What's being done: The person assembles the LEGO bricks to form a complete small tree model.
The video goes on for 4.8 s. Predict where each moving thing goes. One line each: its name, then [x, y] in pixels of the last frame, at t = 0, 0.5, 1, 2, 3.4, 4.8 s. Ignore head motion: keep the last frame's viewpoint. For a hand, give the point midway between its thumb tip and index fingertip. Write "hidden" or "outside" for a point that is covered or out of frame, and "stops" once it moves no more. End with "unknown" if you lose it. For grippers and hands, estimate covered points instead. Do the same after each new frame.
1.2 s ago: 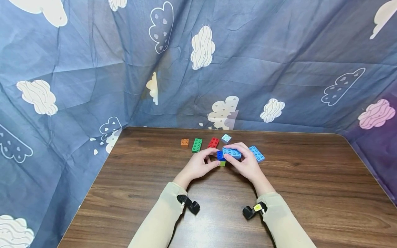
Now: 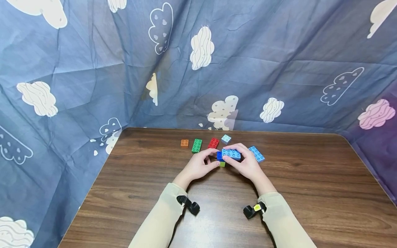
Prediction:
long green brick: [197, 145] [197, 145] [197, 145] [199, 151] [206, 150] [213, 154]
left hand: [226, 158] [226, 158] [222, 156] [209, 148] [217, 147] [225, 154]

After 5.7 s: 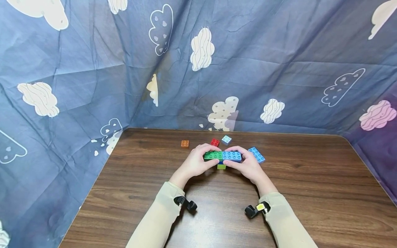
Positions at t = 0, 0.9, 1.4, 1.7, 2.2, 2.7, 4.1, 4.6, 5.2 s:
left hand: [226, 156] [226, 156] [226, 156] [226, 156] [226, 156] [229, 157] [219, 144] [217, 145] [217, 149]

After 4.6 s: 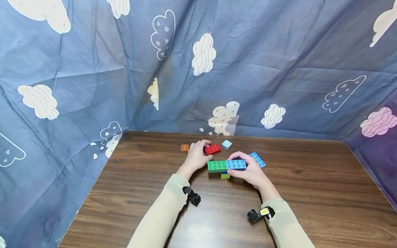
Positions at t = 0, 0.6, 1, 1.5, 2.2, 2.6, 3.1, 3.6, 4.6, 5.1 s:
long red brick: [212, 149] [210, 152] [204, 147] [203, 142] [206, 143] [210, 144] [216, 150] [218, 153] [218, 157] [218, 157]
left hand: [218, 149] [217, 153] [212, 147] [211, 143] [215, 143] [218, 145] [224, 151] [226, 154] [227, 157] [226, 157]

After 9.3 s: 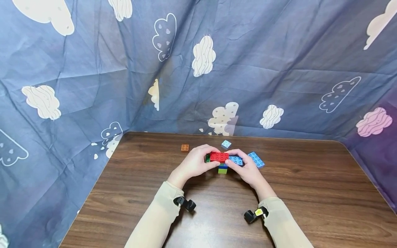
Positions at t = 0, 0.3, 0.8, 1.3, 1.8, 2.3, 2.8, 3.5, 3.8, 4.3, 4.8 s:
small pale blue square brick: [226, 144] [226, 144] [226, 144] [226, 144] [226, 144] [226, 144] [227, 144] [229, 142] [233, 139] [238, 141] [238, 145]
right hand: [232, 157] [232, 157] [232, 157] [246, 143] [239, 139] [234, 142] [234, 145] [236, 142] [240, 138] [246, 141] [245, 145]

